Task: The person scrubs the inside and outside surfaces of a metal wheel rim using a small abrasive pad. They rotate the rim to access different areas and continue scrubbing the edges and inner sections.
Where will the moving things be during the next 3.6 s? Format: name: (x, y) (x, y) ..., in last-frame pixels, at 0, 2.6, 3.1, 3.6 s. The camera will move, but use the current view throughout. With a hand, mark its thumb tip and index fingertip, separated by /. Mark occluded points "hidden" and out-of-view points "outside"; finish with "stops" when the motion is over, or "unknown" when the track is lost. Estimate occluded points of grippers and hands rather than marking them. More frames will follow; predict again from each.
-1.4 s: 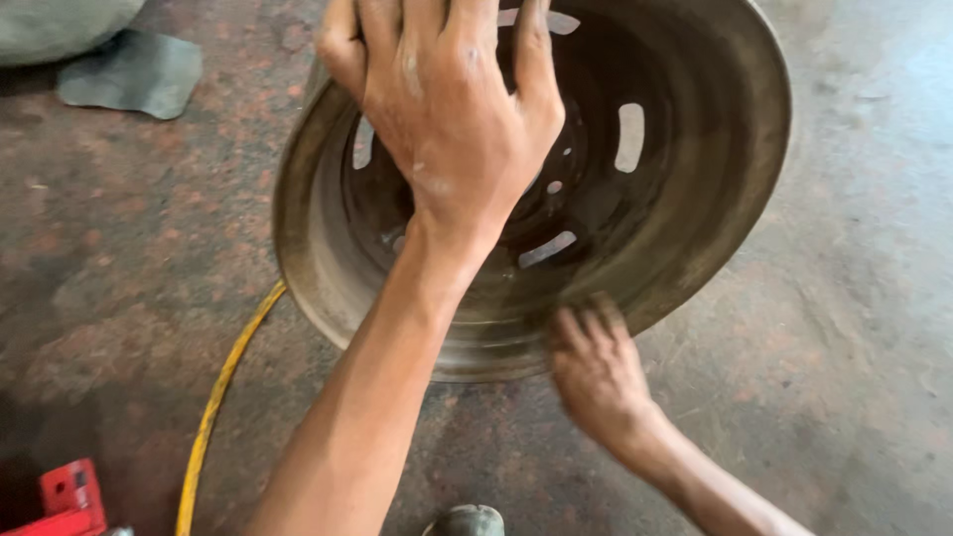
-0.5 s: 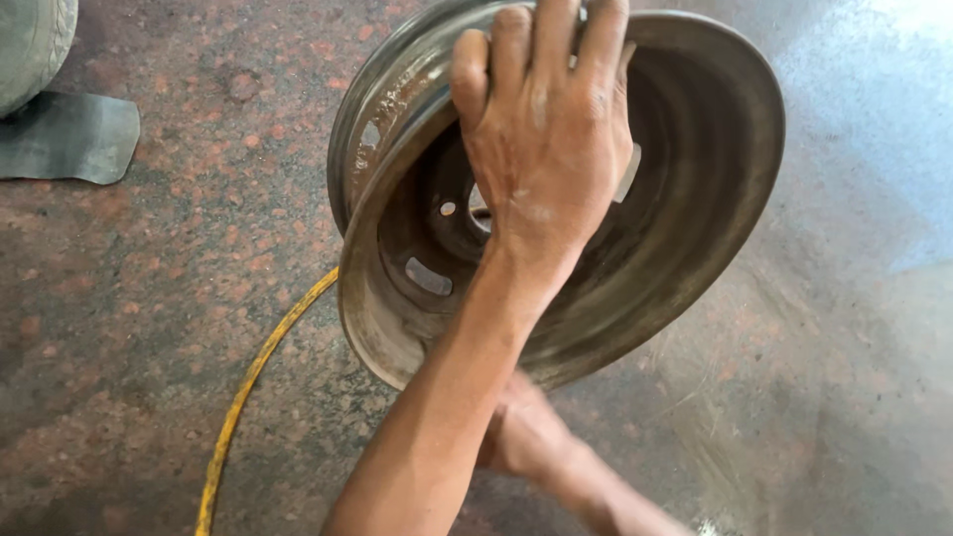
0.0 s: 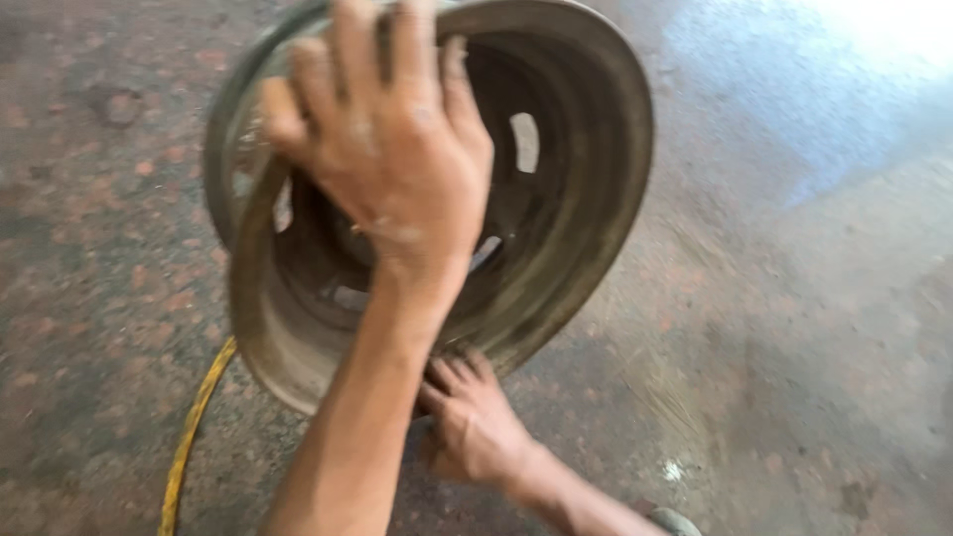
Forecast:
small dark abrasive pad: (432, 380) (522, 329) (481, 356) (458, 359)
right hand: (446, 425)/(424, 374) (528, 332)/(516, 305) (511, 356)/(478, 331) (477, 387)/(454, 338)

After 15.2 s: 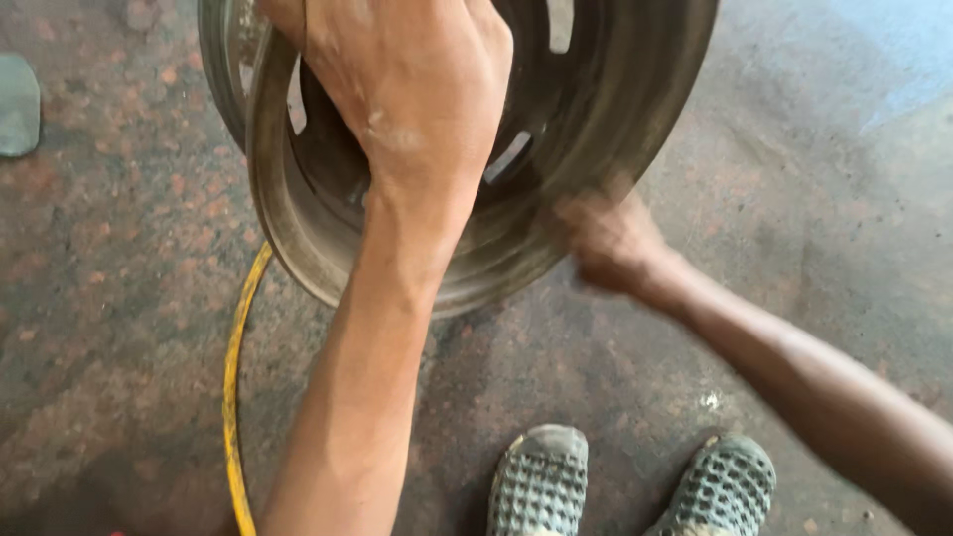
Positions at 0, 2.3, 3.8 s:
metal wheel rim: (469, 89) (492, 73) (477, 93)
small dark abrasive pad: (554, 223) (548, 178) (545, 192)
left hand: outside (426, 12)/(432, 5) (381, 118)/(357, 28)
right hand: (580, 244)/(530, 212) (556, 219)/(557, 220) (540, 218)/(537, 190)

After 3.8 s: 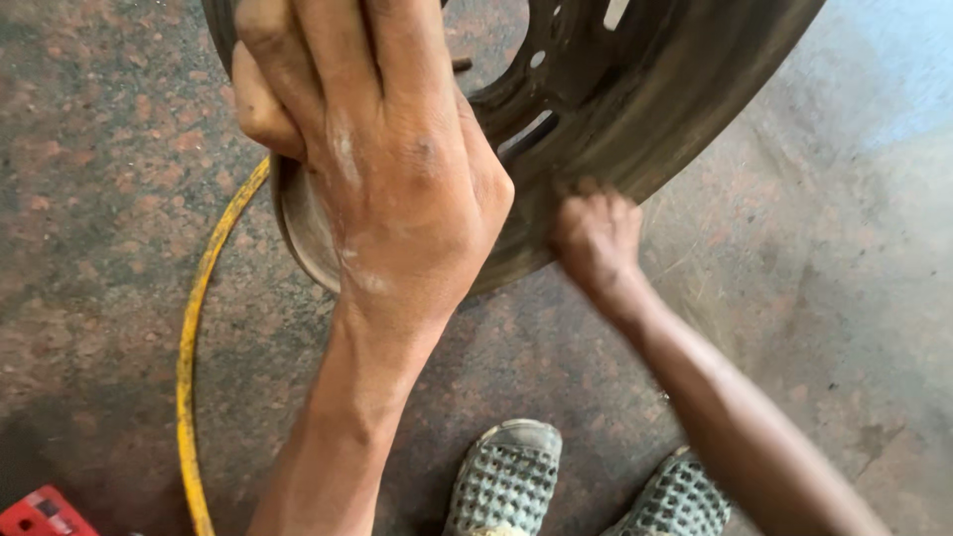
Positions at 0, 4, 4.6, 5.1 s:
small dark abrasive pad: (567, 194) hidden (543, 181) (473, 211)
right hand: (557, 221)/(559, 190) (517, 223)/(514, 176) (553, 215)/(547, 198) (489, 227)/(500, 222)

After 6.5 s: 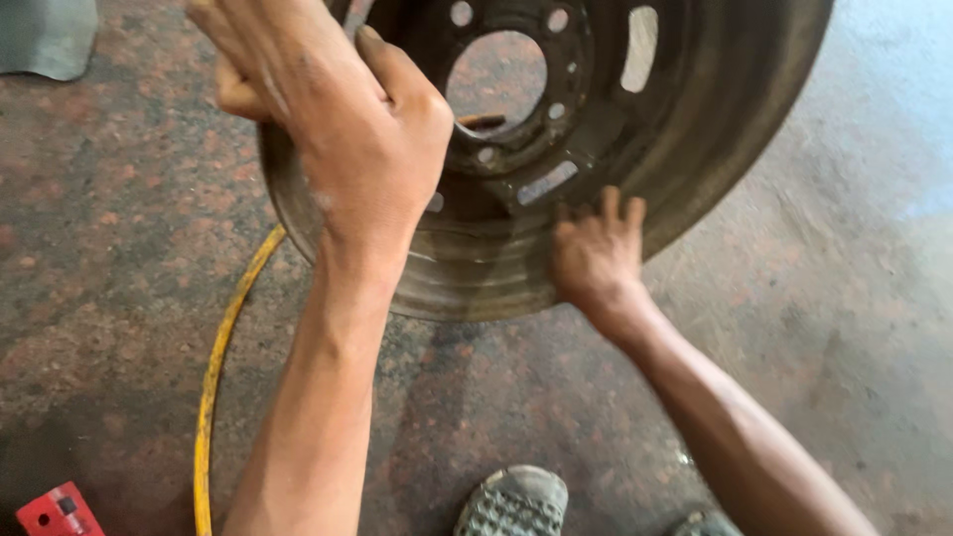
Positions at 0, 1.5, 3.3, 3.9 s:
metal wheel rim: (536, 112) (553, 107) (558, 98) (557, 90)
small dark abrasive pad: (572, 219) (596, 211) (518, 261) (596, 224)
left hand: (361, 76)/outside (435, 39)/outside (491, 40)/outside (473, 45)/outside
right hand: (556, 239)/(562, 203) (579, 215)/(584, 199) (511, 255)/(511, 231) (594, 231)/(585, 219)

